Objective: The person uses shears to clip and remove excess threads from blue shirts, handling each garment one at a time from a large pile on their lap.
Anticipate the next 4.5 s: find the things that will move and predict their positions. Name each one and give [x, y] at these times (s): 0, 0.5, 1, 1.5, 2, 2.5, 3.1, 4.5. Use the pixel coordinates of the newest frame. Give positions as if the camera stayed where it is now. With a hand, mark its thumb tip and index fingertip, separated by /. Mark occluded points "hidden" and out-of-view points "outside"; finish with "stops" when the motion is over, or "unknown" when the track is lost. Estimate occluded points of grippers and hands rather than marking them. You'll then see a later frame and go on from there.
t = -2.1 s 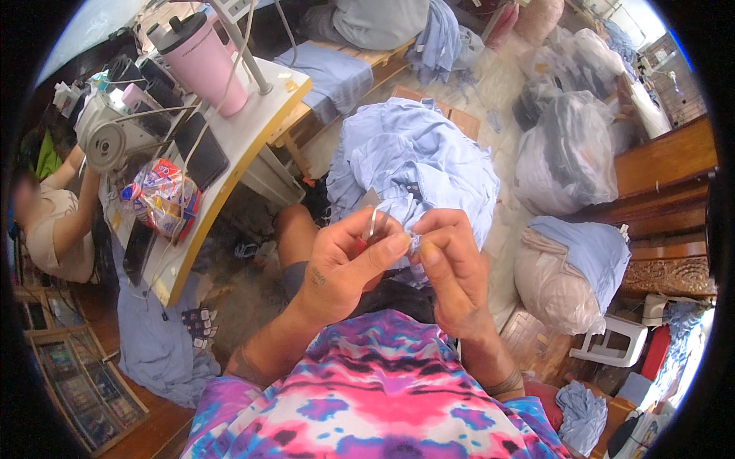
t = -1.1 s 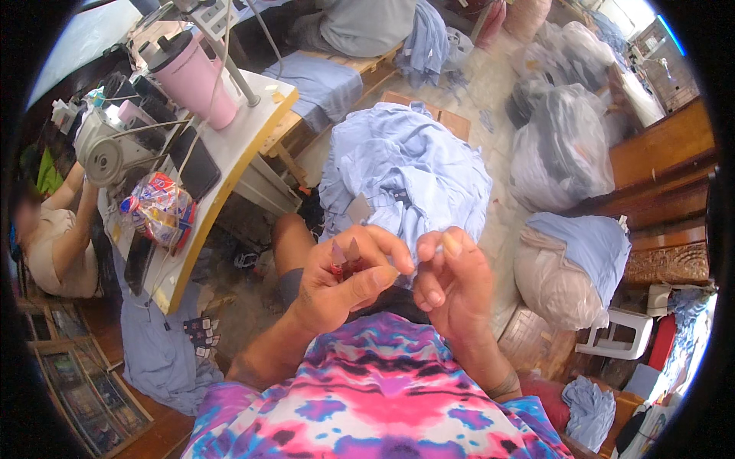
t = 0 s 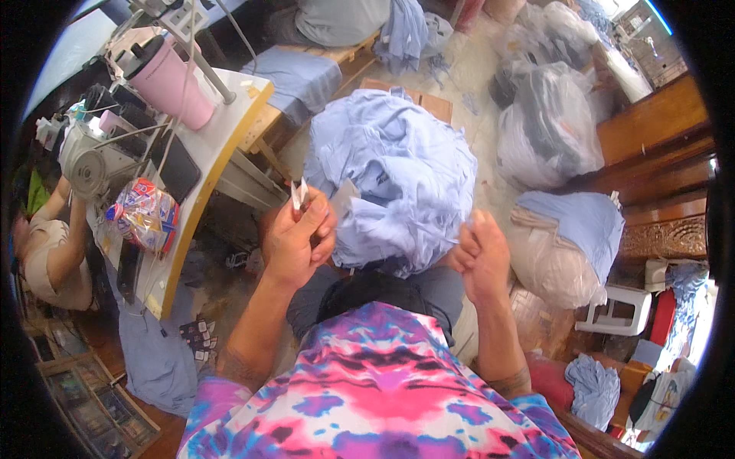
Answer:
red-handled thread snips: [300, 202] [247, 216] [234, 301] [215, 302] hidden hidden [306, 250] [328, 263]
light blue shirt with ties and tag: [390, 209] [385, 206] [371, 212] [328, 227] [352, 220] [366, 212] [342, 202] [337, 201]
left hand: [308, 195]/[309, 209] [264, 208]/[266, 225] [239, 296]/[244, 305] [224, 296]/[232, 307] [276, 264]/[275, 255] [366, 246]/[364, 244] [339, 253]/[346, 257] [342, 273]/[332, 247]
right hand: [489, 214]/[483, 234] [531, 173]/[528, 192] [498, 88]/[503, 100] [491, 54]/[498, 75] [447, 179]/[450, 162] [387, 241]/[384, 232] [359, 274]/[369, 251] [356, 241]/[349, 233]

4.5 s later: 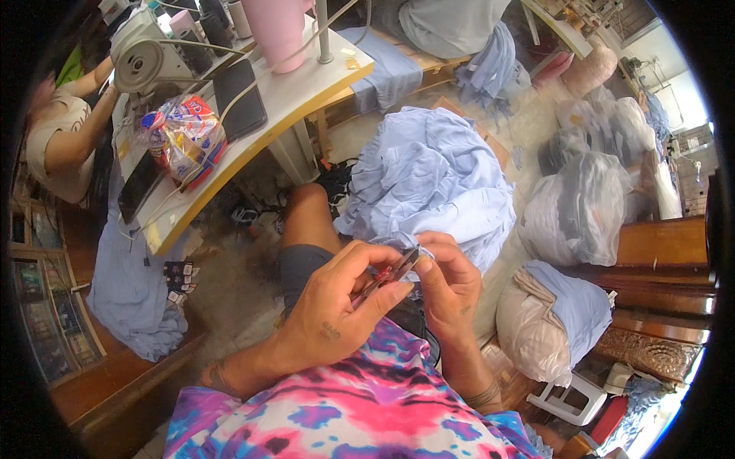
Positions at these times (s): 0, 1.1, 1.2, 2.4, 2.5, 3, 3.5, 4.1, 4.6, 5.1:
red-handled thread snips: [387, 275] [371, 267] [374, 260] [358, 213] [355, 211] [354, 226] [661, 114] [422, 207] [367, 221] [373, 250]
light blue shirt with ties and tag: [419, 218] [427, 220] [429, 220] [430, 218] [426, 215] [404, 206] [509, 229] [443, 243] [417, 213] [419, 214]
left hand: [400, 290]/[396, 261] [401, 275]/[387, 243] [403, 271]/[391, 245] [378, 225]/[377, 223] [380, 221]/[377, 217] [371, 230]/[374, 234] [669, 171]/[649, 161] [430, 214]/[424, 213] [382, 231]/[383, 231] [397, 265]/[396, 250]
right hand: [418, 263]/[414, 252] [422, 267]/[406, 257] [423, 267]/[409, 257] [405, 230]/[404, 232] [404, 224]/[402, 227] [397, 220]/[399, 217] [693, 193]/[691, 172] [458, 223]/[456, 223] [397, 247]/[404, 236] [415, 258]/[413, 256]

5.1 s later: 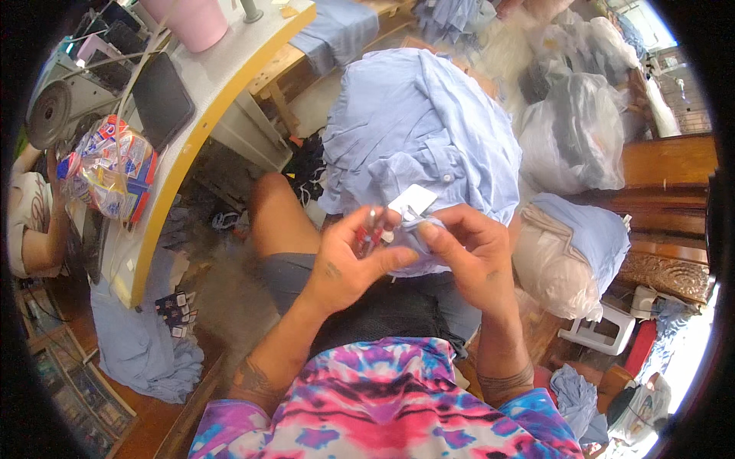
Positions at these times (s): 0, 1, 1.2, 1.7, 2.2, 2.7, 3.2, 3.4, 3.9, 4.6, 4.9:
red-handled thread snips: [370, 233] [415, 282] [411, 284] [412, 309] [405, 329] [411, 328] [408, 326] [405, 325] [401, 320] [390, 306] [387, 303]
light blue shirt with ties and tag: [419, 172] [460, 209] [455, 209] [453, 217] [460, 219] [461, 219] [459, 219] [457, 218] stops
left hand: [405, 245]/[398, 225] [454, 296]/[448, 290] [453, 298]/[445, 290] [451, 322]/[442, 314] [440, 334]/[441, 311] [408, 339]/[418, 306] [403, 330]/[416, 308] [401, 330]/[413, 309] [395, 328]/[405, 309] [420, 322]/[406, 305] [420, 317]/[407, 316]
right hand: [426, 232]/[423, 229] [485, 273]/[474, 262] [487, 265]/[473, 261] [499, 257]/[479, 253] [479, 247]/[450, 251] [445, 258]/[428, 258] [429, 259]/[415, 261] [427, 259]/[413, 261] [423, 256]/[411, 257] [438, 251]/[423, 253] [474, 235]/[449, 242]

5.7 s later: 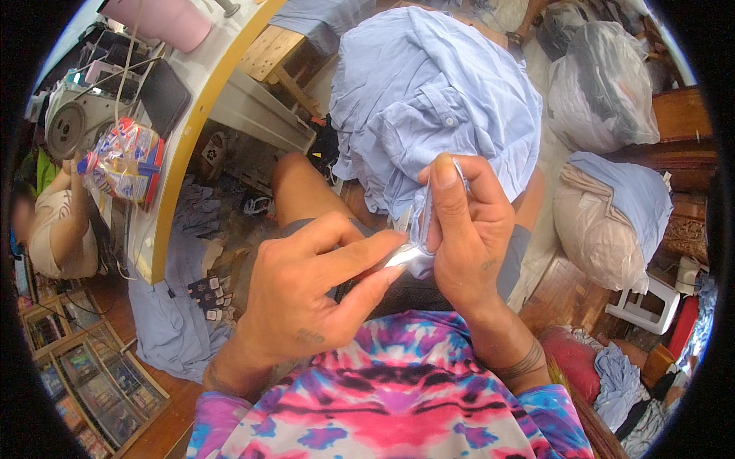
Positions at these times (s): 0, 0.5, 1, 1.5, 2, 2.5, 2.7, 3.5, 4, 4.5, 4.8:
red-handled thread snips: [390, 259] [388, 262] [342, 233] [382, 195] [378, 164] [383, 169] [388, 183] [425, 215] [417, 175] [423, 206] [407, 205]
light blue shirt with ties and tag: [434, 147] [431, 148] [451, 130] [474, 114] [481, 100] [424, 113] [428, 114] [444, 139] [442, 138] [442, 130] [441, 128]
left hand: [382, 273]/[390, 238] [380, 274]/[389, 246] [377, 252]/[368, 223] [411, 199]/[417, 186] [417, 159]/[415, 163] [453, 180]/[437, 155] [450, 199]/[436, 181] [463, 223]/[466, 200] [456, 199]/[452, 192] [452, 227]/[459, 195] [432, 212]/[424, 202]
right hand: [443, 169]/[423, 173] [429, 176]/[413, 181] [407, 191]/[397, 194] [449, 146]/[441, 140] [496, 107]/[476, 115] [556, 80]/[523, 96] [549, 89]/[519, 107] [581, 182]/[554, 200] [495, 225]/[493, 208] [493, 212]/[482, 215] [480, 214]/[475, 216]

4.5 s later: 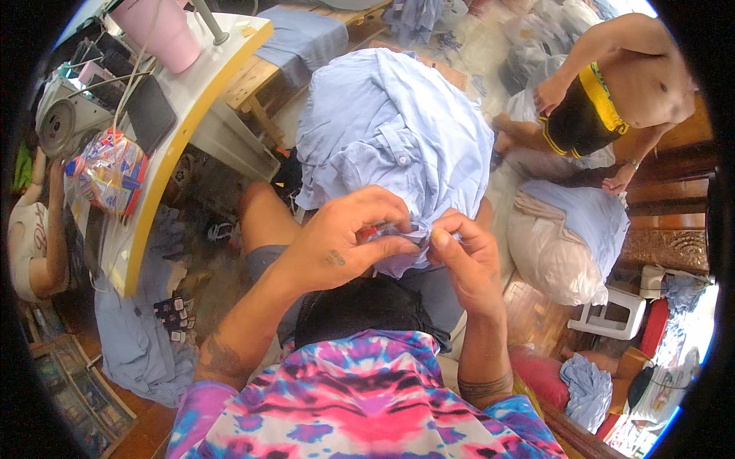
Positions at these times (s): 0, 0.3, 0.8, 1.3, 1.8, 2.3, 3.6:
red-handled thread snips: [377, 232] [362, 230] [350, 233] [315, 214] [247, 199] [258, 200] [259, 207]
light blue shirt with ties and tag: [394, 166] [394, 165] [389, 166] [389, 167] [382, 169] stops
left hand: [402, 249]/[407, 221] [384, 236]/[377, 228] [358, 228]/[355, 251] [330, 212]/[330, 233] [258, 189]/[262, 216] [271, 191]/[276, 223] [268, 194]/[275, 219]
right hand: [437, 236]/[429, 239] [426, 238]/[422, 240] [443, 211]/[428, 244] [439, 195]/[431, 230] [462, 190]/[474, 206] [334, 257]/[352, 244] [435, 201]/[439, 216]

